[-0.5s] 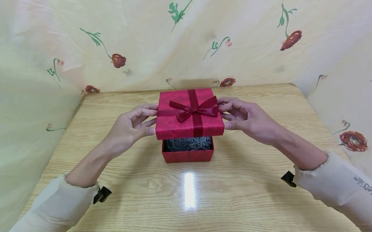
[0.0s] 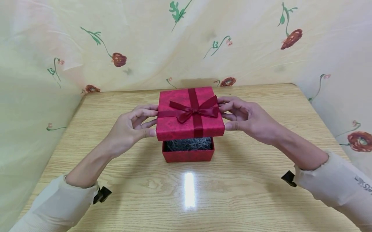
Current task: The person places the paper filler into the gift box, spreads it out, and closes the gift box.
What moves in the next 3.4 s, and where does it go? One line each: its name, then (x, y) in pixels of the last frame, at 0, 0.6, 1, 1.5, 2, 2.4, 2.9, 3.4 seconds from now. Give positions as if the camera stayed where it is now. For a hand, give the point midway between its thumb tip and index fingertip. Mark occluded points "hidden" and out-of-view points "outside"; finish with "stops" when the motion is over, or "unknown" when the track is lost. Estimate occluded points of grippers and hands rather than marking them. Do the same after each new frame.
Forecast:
red gift box lid with ribbon bow: (189, 113) (190, 114) (189, 116) (189, 119) (188, 121) (188, 125) (188, 126) (188, 130)
left hand: (164, 125) (164, 126) (163, 129) (164, 131) (165, 135) (167, 138) (168, 140) (169, 143)
right hand: (227, 121) (228, 122) (226, 125) (226, 128) (225, 131) (224, 135) (223, 136) (221, 141)

